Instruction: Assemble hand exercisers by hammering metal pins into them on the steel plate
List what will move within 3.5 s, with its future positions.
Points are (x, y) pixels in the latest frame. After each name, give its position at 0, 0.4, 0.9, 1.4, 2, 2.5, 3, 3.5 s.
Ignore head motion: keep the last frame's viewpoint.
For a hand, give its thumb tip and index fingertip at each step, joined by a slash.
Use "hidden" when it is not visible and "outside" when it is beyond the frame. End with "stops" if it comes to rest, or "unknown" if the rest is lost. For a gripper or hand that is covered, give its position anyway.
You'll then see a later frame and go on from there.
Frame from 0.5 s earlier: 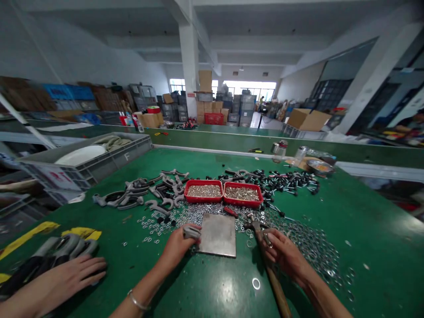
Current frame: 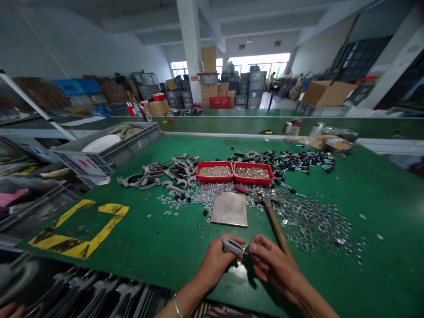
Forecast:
grey and black exerciser handle with spring socket: (232, 246) (236, 251) (226, 233) (240, 253) (216, 211) (235, 218) (225, 214) (230, 202)
small metal spring: (247, 250) (252, 253) (252, 236) (241, 239) (214, 208) (233, 212) (220, 207) (224, 194)
left hand: (241, 251)/(243, 244) (247, 258)/(249, 251) (231, 241)/(230, 230) (249, 266)/(246, 242) (223, 206)/(223, 213) (241, 217)/(235, 210) (228, 208)/(230, 214) (230, 193)/(234, 199)
right hand: (252, 245)/(254, 251) (256, 247)/(257, 252) (257, 229)/(257, 230) (243, 230)/(242, 234) (256, 213)/(254, 214) (246, 222)/(244, 223) (258, 220)/(252, 209) (292, 187)/(291, 186)

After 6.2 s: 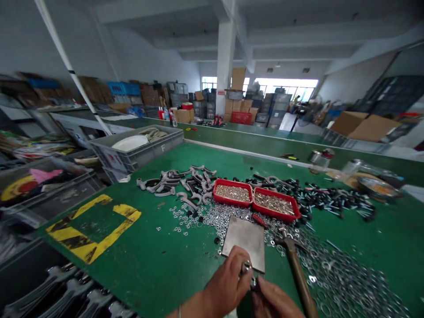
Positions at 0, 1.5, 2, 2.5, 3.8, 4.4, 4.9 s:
grey and black exerciser handle with spring socket: (244, 269) (240, 235) (240, 235) (241, 236) (237, 233) (239, 236) (258, 282)
grey and black exerciser handle with hooked end: hidden hidden hidden hidden hidden (188, 207) (210, 252)
wooden-handled claw hammer: (296, 267) (303, 255) (300, 266) (295, 277) (281, 249) stops
small metal spring: (246, 264) (251, 235) (251, 235) (251, 236) hidden hidden hidden
left hand: (248, 267)/(253, 266) (270, 198)/(267, 194) (266, 197)/(270, 198) (243, 226)/(241, 228) (227, 234)/(223, 207) (190, 198)/(188, 194) (217, 232)/(221, 235)

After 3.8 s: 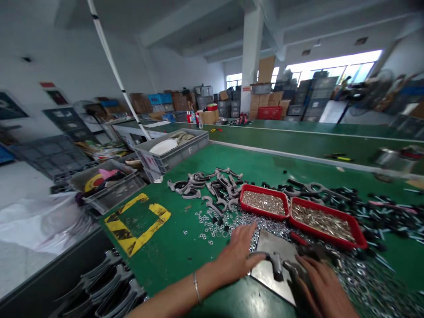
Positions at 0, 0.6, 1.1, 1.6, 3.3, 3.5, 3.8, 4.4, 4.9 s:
grey and black exerciser handle with spring socket: (272, 257) (274, 260) outside outside (280, 273) stops
grey and black exerciser handle with hooked end: hidden (214, 212) (238, 270) (284, 297) (268, 257) stops
wooden-handled claw hammer: (326, 274) (326, 274) (326, 274) (326, 274) (326, 274) (326, 274) (326, 274) (326, 274) (345, 293)
small metal spring: hidden hidden hidden (310, 304) (287, 257) stops
adjusting bolt with black knob: (278, 276) (280, 276) hidden hidden (297, 285) stops
left hand: (259, 256)/(253, 222) (216, 204)/(213, 199) (247, 254)/(252, 257) (307, 314)/outside (313, 219)/(311, 220) unknown
right hand: (302, 284)/(298, 261) (293, 262)/(293, 256) (311, 308)/outside outside (326, 221)/(325, 221) (329, 220)/(329, 221) (325, 227)/(322, 231) (296, 248)/(295, 251) (320, 272)/(329, 273)

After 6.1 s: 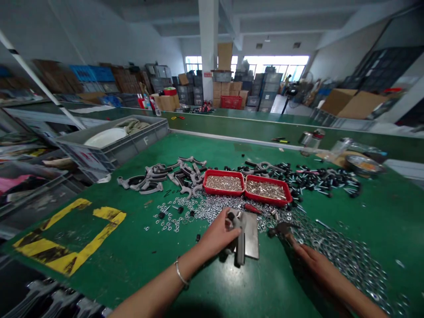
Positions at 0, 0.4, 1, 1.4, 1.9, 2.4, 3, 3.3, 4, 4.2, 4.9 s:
wooden-handled claw hammer: (297, 247) (282, 243) stops
left hand: (237, 230)/(233, 211) (228, 228)/(229, 221) (223, 180)/(221, 177) (216, 178)/(217, 178) (212, 209)/(213, 209) (232, 210)/(232, 213) (234, 213)/(232, 215) (235, 212)/(233, 214) (235, 213)/(234, 215) (235, 215)/(233, 215) (233, 216)/(233, 216)
right hand: (292, 246)/(293, 258) (257, 211)/(255, 213) (245, 192)/(244, 194) (231, 185)/(234, 185) (245, 203)/(247, 206) (251, 236)/(253, 240) (250, 238)/(250, 239) (246, 235)/(249, 240) (252, 235)/(252, 240) (249, 233)/(251, 238) (234, 227)/(232, 230)

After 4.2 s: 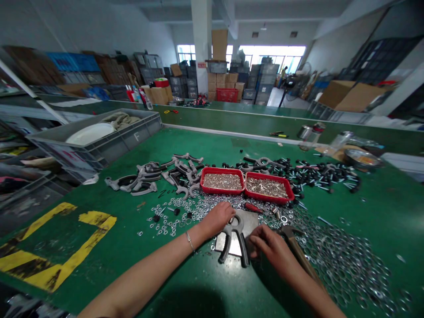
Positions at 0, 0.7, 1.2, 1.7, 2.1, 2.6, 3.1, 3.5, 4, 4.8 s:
wooden-handled claw hammer: (299, 254) (299, 254) (299, 254) (299, 254) (299, 254) (299, 254) (299, 254) (298, 248) (263, 232) (284, 259)
left hand: (235, 215)/(233, 215) (233, 217)/(233, 216) (232, 217)/(232, 219) (232, 217)/(234, 220) (232, 233)/(233, 236) (237, 241)/(238, 242) (236, 242)/(237, 242) (231, 230)/(236, 231) (231, 227)/(233, 230) (240, 237)/(240, 236)
right hand: (252, 236)/(254, 241) (235, 229)/(233, 232) (237, 240)/(232, 238) (240, 237)/(234, 239) (247, 223)/(246, 226) (241, 218)/(239, 220) (247, 219)/(247, 219) (303, 262)/(311, 267) (265, 238)/(267, 246) (280, 267)/(277, 275)

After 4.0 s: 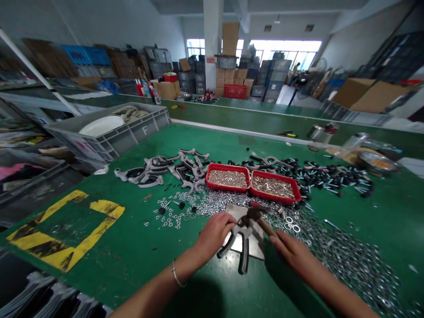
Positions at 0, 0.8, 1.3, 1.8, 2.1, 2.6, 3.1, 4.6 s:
grey and black exerciser handle with hooked end: (245, 241) (246, 243) (246, 242) (246, 242) (246, 242) (246, 242) (246, 242) (253, 252)
wooden-handled claw hammer: (270, 231) (286, 258) (264, 241) (301, 259) stops
red-handled awl: (257, 206) (257, 206) (257, 206) (257, 206) (257, 203) (262, 213) (256, 213) (267, 251)
small metal spring: hidden hidden hidden (241, 220) (241, 220) (241, 220) hidden (249, 227)
left hand: (235, 225)/(238, 227) (244, 234)/(244, 234) (212, 270)/(217, 268) (212, 274)/(213, 279) (211, 268)/(216, 267) (222, 280)/(221, 283) (236, 281)/(232, 276) (233, 244)/(237, 244)
right hand: (270, 238)/(272, 245) (284, 267)/(281, 275) (269, 251)/(272, 263) (280, 225)/(282, 226) (260, 208)/(261, 208) (251, 216)/(255, 220) (246, 219)/(250, 220) (281, 276)/(275, 270)

